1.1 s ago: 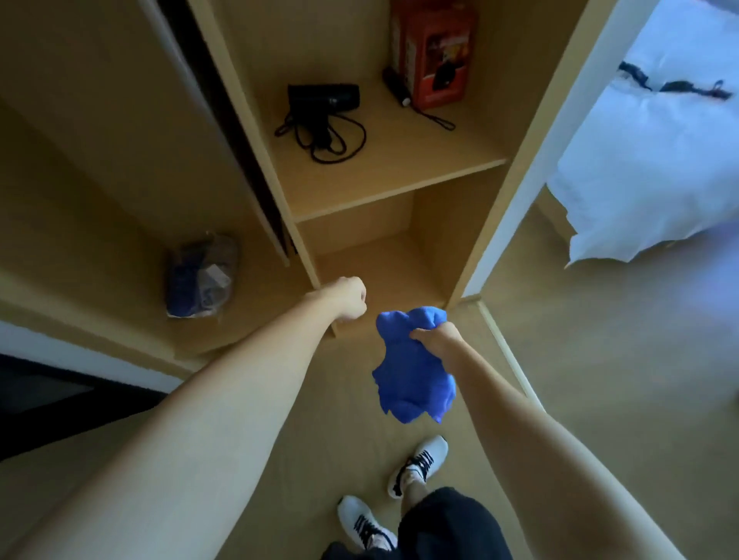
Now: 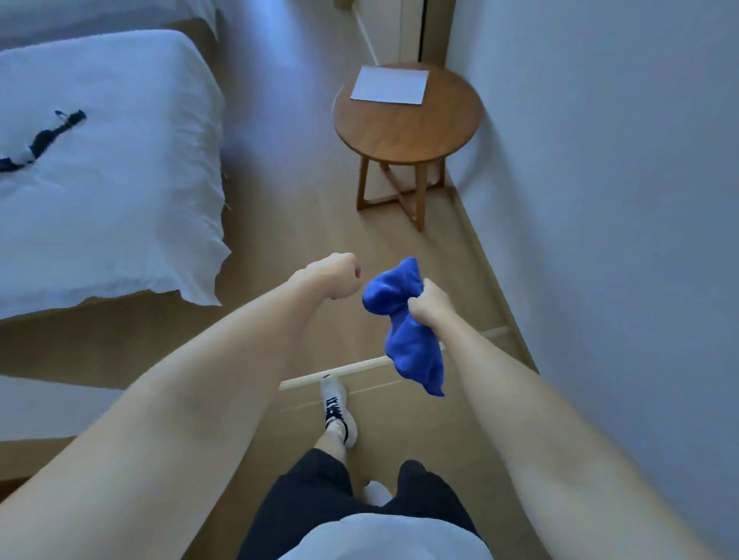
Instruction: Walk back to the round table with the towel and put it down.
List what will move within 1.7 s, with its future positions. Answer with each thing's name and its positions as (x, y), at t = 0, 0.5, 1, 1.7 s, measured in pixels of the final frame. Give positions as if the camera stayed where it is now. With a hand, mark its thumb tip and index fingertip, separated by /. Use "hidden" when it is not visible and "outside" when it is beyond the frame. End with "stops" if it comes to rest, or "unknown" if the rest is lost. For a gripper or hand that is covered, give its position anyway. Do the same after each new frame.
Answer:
blue towel: (406, 326) (392, 197) (427, 111) (410, 81)
left hand: (347, 280)/(352, 288) (354, 151)/(354, 161) (392, 70)/(392, 79) (385, 47)/(386, 52)
right hand: (415, 296)/(407, 296) (401, 169)/(412, 188) (431, 93)/(436, 101) (409, 71)/(412, 75)

